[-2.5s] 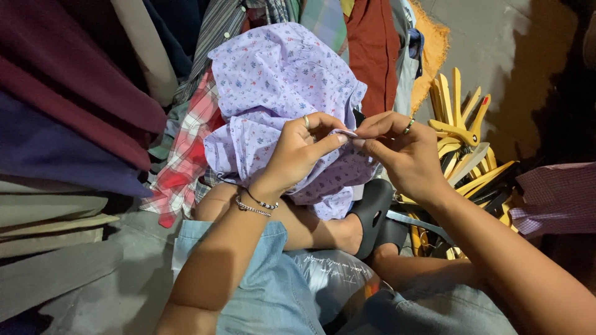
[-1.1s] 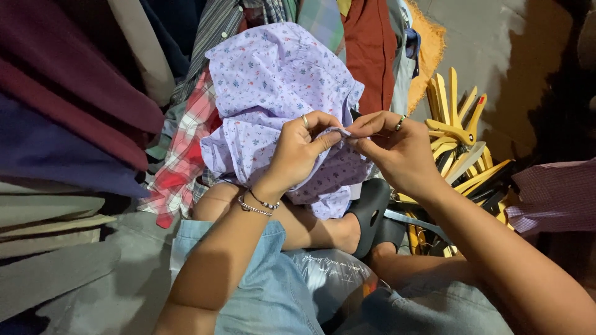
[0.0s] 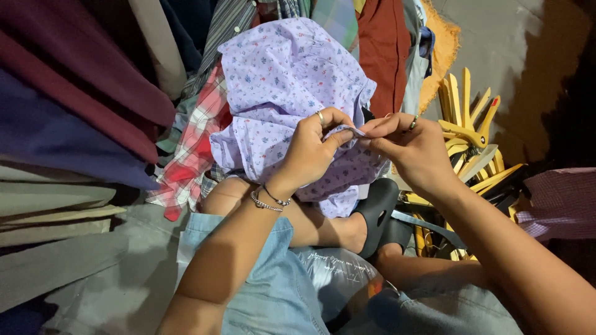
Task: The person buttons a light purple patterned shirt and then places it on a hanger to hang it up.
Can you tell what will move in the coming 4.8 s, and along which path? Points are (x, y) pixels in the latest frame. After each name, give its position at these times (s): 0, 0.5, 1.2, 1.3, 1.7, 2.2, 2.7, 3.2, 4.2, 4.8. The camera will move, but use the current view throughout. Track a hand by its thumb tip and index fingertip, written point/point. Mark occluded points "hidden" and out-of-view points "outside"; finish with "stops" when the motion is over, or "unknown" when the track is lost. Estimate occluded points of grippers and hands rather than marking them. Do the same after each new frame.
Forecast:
left hand: (351, 132)/(353, 128) (354, 130)/(353, 128) (350, 132)/(360, 138) (350, 132)/(362, 144) (344, 143)/(358, 150) (348, 161)/(351, 161) (348, 162)/(355, 160) (348, 149)/(358, 158) (360, 141)/(363, 139) (370, 151)/(367, 142)
right hand: (362, 144)/(367, 137) (359, 143)/(366, 136) (368, 132)/(366, 126) (365, 141)/(363, 134) (366, 146)/(365, 142) (383, 131)/(381, 129) (372, 139)/(373, 135) (373, 149)/(365, 149) (363, 152)/(358, 148) (369, 146)/(363, 154)

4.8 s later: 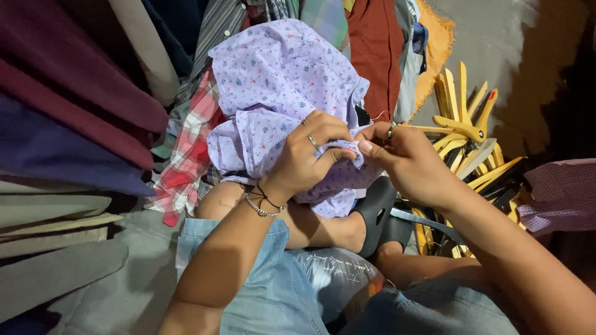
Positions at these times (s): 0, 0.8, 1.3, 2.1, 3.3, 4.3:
light purple patterned shirt: (286, 109) (284, 109) (285, 109) (287, 108) (300, 108) (289, 115)
left hand: (358, 150)/(356, 140) (337, 134)/(334, 130) (341, 132)/(338, 129) (344, 154)/(338, 133) (317, 133)/(308, 123) (324, 123)/(312, 118)
right hand: (358, 144)/(353, 153) (350, 144)/(346, 133) (354, 141)/(351, 137) (368, 136)/(363, 136) unknown

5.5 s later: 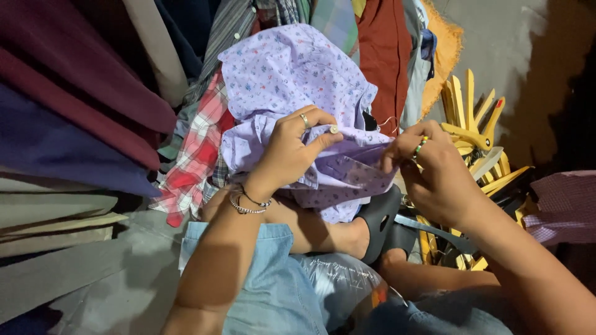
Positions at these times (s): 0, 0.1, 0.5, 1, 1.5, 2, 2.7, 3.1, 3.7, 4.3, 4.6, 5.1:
left hand: (342, 135)/(335, 130) (342, 134)/(336, 130) (345, 131)/(339, 127) (340, 127)/(338, 126) (347, 136)/(343, 131) (347, 143)/(347, 135) (335, 169)/(340, 162) (323, 158)/(316, 146) (309, 118)/(300, 106) (361, 169)/(362, 157) (369, 152)/(370, 140) (355, 144)/(333, 139)
right hand: (408, 164)/(387, 171) (396, 179)/(378, 161) (368, 178)/(376, 177) (372, 195)/(371, 167) (400, 188)/(389, 203) (373, 184)/(372, 146) (362, 177)/(366, 137) (395, 141)/(395, 134) (409, 121)/(408, 123) (395, 130)/(398, 125) (385, 138)/(391, 129) (379, 141)/(378, 136)

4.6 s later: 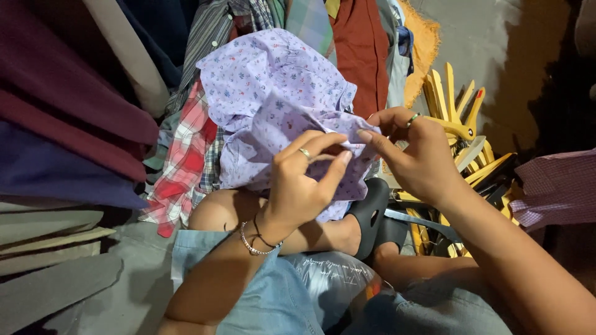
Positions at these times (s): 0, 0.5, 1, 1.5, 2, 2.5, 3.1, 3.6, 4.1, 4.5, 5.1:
light purple patterned shirt: (283, 119) (281, 119) (280, 119) (281, 118) (282, 120) (281, 119) (282, 120) (281, 121) (281, 120) (290, 123) (283, 142)
left hand: (345, 151)/(345, 139) (333, 144)/(312, 141) (339, 150)/(323, 142) (335, 151)/(324, 132) (344, 154)/(333, 142) (337, 150)/(328, 148) (339, 147)/(326, 161) (342, 149)/(329, 154) (331, 152)/(298, 152) (222, 103)/(200, 114) (278, 122)/(278, 120)
right hand: (361, 136)/(366, 127) (355, 139)/(354, 135) (361, 136)/(356, 136) (352, 148)/(352, 142) (349, 153)/(365, 155) (344, 159)/(343, 151) (346, 154)/(348, 144) (349, 154)/(354, 145) (336, 147)/(343, 136) (385, 120)/(389, 116) (362, 150)/(369, 135)

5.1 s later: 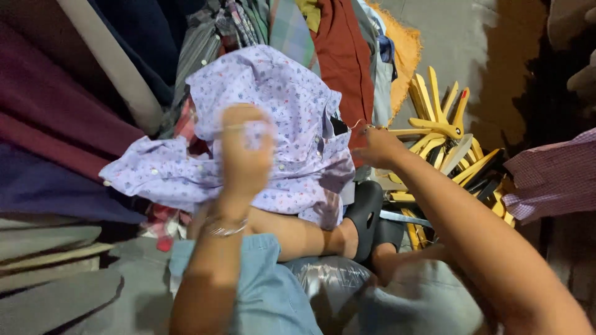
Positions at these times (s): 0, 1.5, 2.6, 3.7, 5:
light purple patterned shirt: (268, 144) (263, 153) (273, 167) (261, 154) (402, 190)
black hanger: (339, 126) hidden hidden (325, 118) outside
left hand: (263, 126)/(262, 123) (231, 115)/(223, 111) (319, 154)/(299, 95) (264, 122)/(265, 85) (319, 35)/outside
right hand: (350, 150)/(356, 135) (321, 139)/(322, 116) (332, 101)/(324, 75) (323, 129)/(331, 120) (561, 110)/(565, 72)

